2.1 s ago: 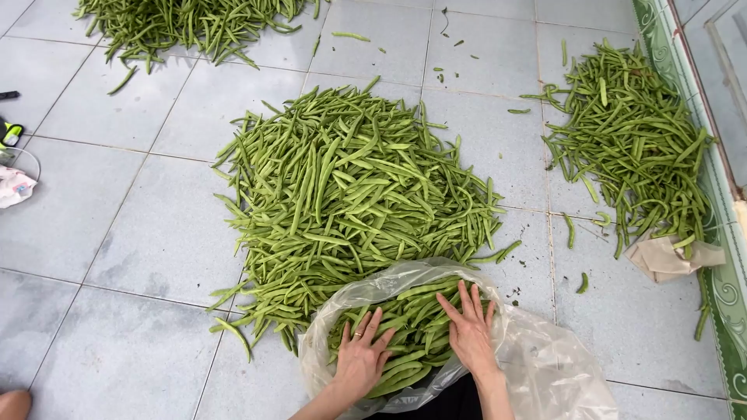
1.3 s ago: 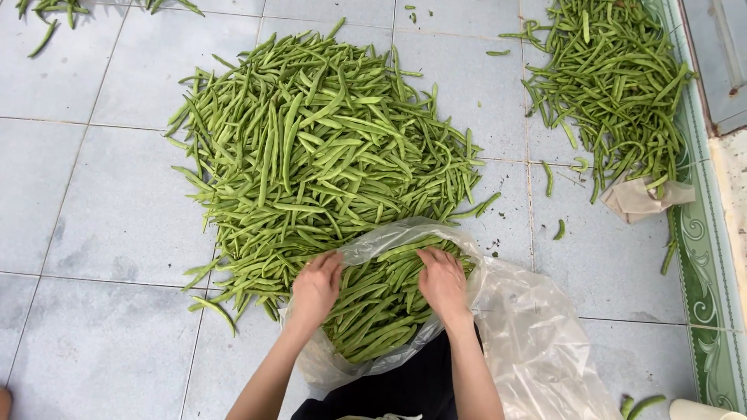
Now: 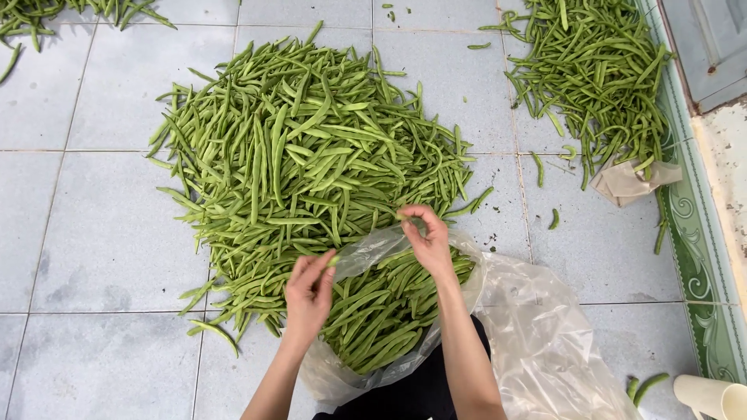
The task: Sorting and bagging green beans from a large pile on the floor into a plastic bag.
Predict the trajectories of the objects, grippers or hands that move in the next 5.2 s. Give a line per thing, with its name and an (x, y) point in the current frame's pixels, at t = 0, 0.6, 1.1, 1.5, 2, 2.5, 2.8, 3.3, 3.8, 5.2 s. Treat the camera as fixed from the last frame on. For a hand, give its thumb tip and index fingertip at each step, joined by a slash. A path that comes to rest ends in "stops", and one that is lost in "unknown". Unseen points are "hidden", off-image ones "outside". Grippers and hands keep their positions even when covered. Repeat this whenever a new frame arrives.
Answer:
green bean: hidden hidden hidden (311, 183) (351, 261) (365, 304) hidden hidden hidden hidden
green bean: hidden hidden (352, 179) (357, 178) (411, 247) (425, 280) hidden hidden hidden hidden
left hand: (331, 267)/(336, 251) (375, 317)/(377, 295) (325, 190)/(321, 177) (317, 190)/(315, 186) (322, 294)/(323, 286) (355, 325)/(349, 319) (314, 267)/(310, 264) (283, 212)/(269, 209) (281, 207)/(272, 206) (272, 272)/(271, 269)
right hand: (402, 222)/(398, 212) (429, 288)/(416, 281) (371, 186)/(375, 180) (376, 181)/(372, 176) (444, 219)/(440, 215) (454, 257)/(456, 251) (458, 262)/(461, 258) (382, 241)/(378, 235) (340, 233)/(338, 218) (315, 256)/(311, 255)

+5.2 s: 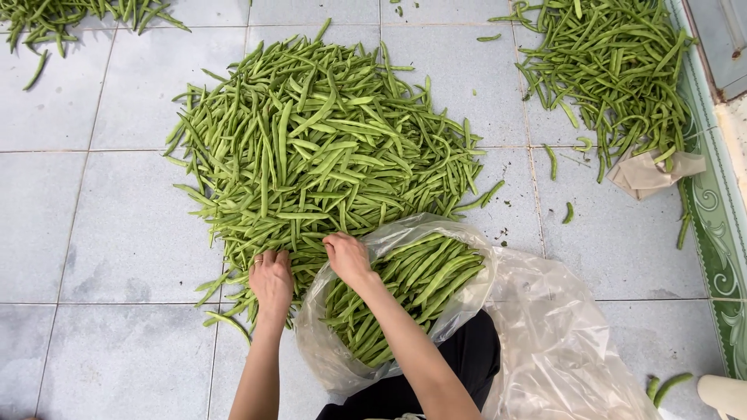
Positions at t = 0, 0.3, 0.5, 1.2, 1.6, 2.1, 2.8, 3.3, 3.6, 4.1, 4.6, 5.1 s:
green bean: hidden hidden (301, 234) (359, 305) hidden hidden hidden hidden hidden hidden hidden hidden
short pale green bean: hidden hidden hidden hidden hidden hidden hidden hidden (355, 212) (414, 279) (477, 193) (550, 94)
left hand: (286, 258)/(285, 256) (290, 258)/(288, 251) (276, 250)/(277, 240) (356, 315)/(354, 307) (306, 238)/(288, 239) (302, 261)/(300, 255) (325, 270)/(327, 263) (299, 245)/(302, 240) (316, 251)/(311, 239) (373, 313)/(371, 301) (362, 280)/(357, 272) (338, 187)/(346, 187)
right hand: (328, 245)/(324, 244) (329, 255)/(330, 248) (348, 232)/(347, 219) (434, 278)/(416, 262) (328, 256)/(322, 244) (394, 238)/(394, 229) (420, 260)/(425, 245) (342, 251)/(338, 238) (358, 237)/(352, 228) (426, 305)/(418, 295) (453, 237)/(452, 219) (373, 161)/(374, 154)

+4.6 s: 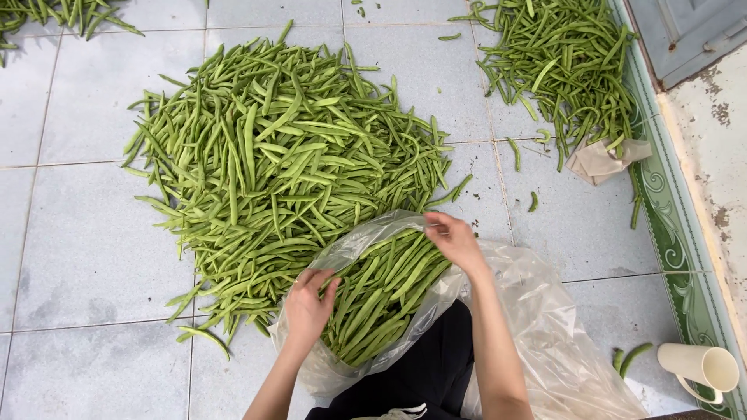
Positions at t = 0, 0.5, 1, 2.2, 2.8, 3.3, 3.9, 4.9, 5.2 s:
short pale green bean: (446, 187) (507, 89) stops
long green bean: hidden (329, 158) (402, 217) hidden hidden hidden hidden hidden hidden
left hand: (339, 281)/(334, 273) (309, 189)/(316, 189) (306, 245)/(312, 240) (291, 265)/(289, 266) (321, 297)/(328, 298) (291, 261)/(288, 263) (280, 256)/(278, 252) (354, 323)/(354, 301) (318, 265)/(324, 258)
right hand: (426, 230)/(424, 213) (343, 161)/(343, 154) (440, 190)/(435, 188) (473, 254)/(468, 248) (361, 255)/(367, 266) (354, 226)/(355, 224) (346, 225)/(345, 224) (422, 273)/(411, 271) (404, 252)/(396, 251)

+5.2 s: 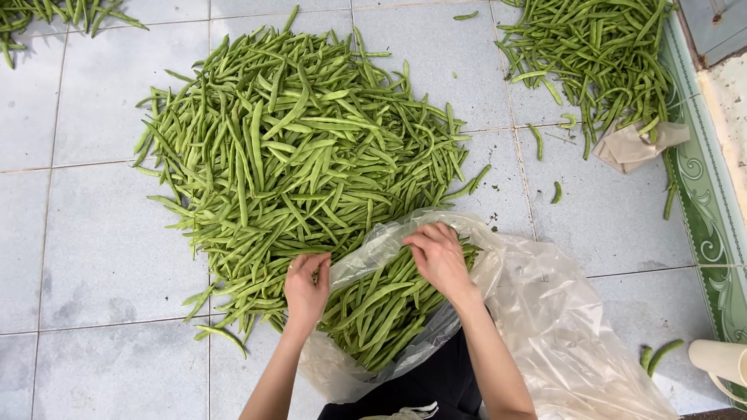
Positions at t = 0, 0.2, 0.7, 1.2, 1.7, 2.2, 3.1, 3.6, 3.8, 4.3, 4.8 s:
green bean: hidden hidden hidden hidden hidden hidden hidden (326, 252) (378, 288) hidden hidden
green bean: hidden hidden hidden hidden hidden hidden hidden (379, 202) (413, 252) hidden hidden
left hand: (326, 261)/(331, 254) (332, 247)/(330, 242) (346, 255)/(343, 250) (287, 255)/(290, 255) (286, 272)/(280, 265) (347, 319)/(343, 319) (298, 273)/(300, 272) (305, 270)/(309, 251) (346, 303)/(353, 278) (290, 279)/(283, 271) (283, 266)/(282, 257)
right hand: (413, 246)/(404, 246) (363, 232)/(351, 231) (360, 245)/(355, 249) (366, 237)/(355, 238) (358, 221)/(353, 214) (448, 243)/(453, 230) (363, 218)/(373, 219) (404, 212)/(399, 205) (421, 258)/(417, 250) (349, 251)/(340, 251) (328, 236)/(322, 231)

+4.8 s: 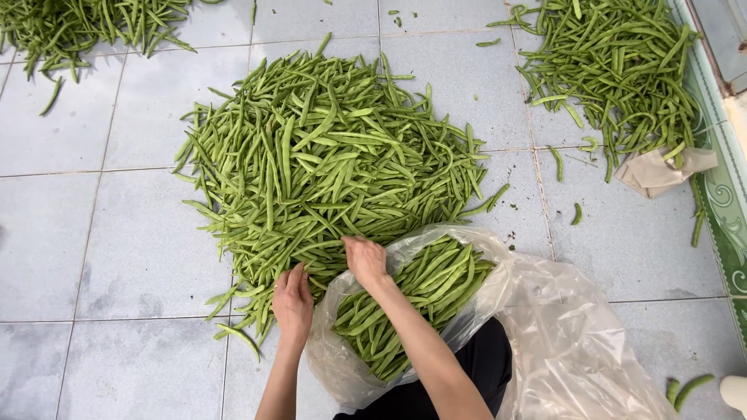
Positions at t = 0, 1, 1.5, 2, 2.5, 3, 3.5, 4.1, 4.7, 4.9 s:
left hand: (305, 274)/(304, 265) (353, 280)/(357, 270) (298, 280)/(299, 273) (292, 277)/(293, 268) (383, 305)/(390, 294) (317, 271)/(316, 269) (275, 255)/(272, 249) (271, 292)/(269, 286) (368, 320)/(364, 310) (300, 313)/(298, 307)
right hand: (349, 246)/(343, 240) (470, 256)/(454, 243) (330, 267)/(329, 259) (329, 257)/(329, 257) (477, 268)/(473, 260) (440, 261)/(438, 255) (307, 255)/(307, 250) (424, 236)/(420, 227) (466, 259)/(480, 243) (436, 245)/(434, 240)

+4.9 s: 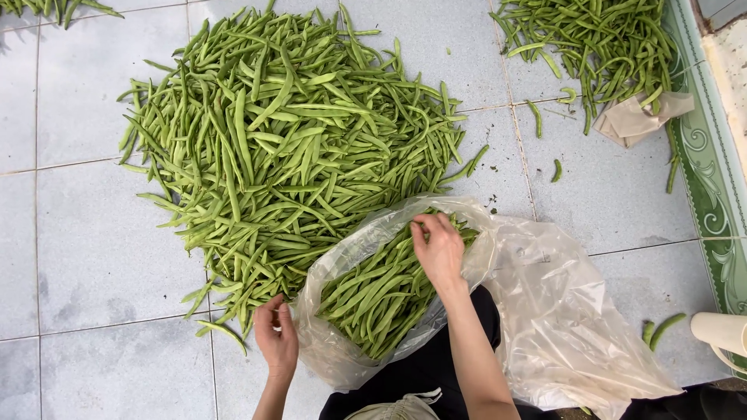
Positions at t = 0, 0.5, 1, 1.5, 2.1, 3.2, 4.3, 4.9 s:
green bean: hidden hidden (373, 195) (442, 269) hidden hidden hidden hidden
left hand: (285, 305)/(283, 299) (300, 228)/(294, 218) (301, 251)/(296, 241) (367, 303)/(365, 288) (317, 255)/(317, 249) (324, 238)/(326, 225) (334, 208)/(335, 204) (337, 210)/(342, 203)
right hand: (418, 224)/(416, 219) (354, 207)/(358, 198) (407, 200)/(404, 195) (461, 244)/(466, 242) (387, 216)/(385, 214) (383, 193)/(383, 185) (358, 216)/(360, 213) (357, 215)/(357, 212)

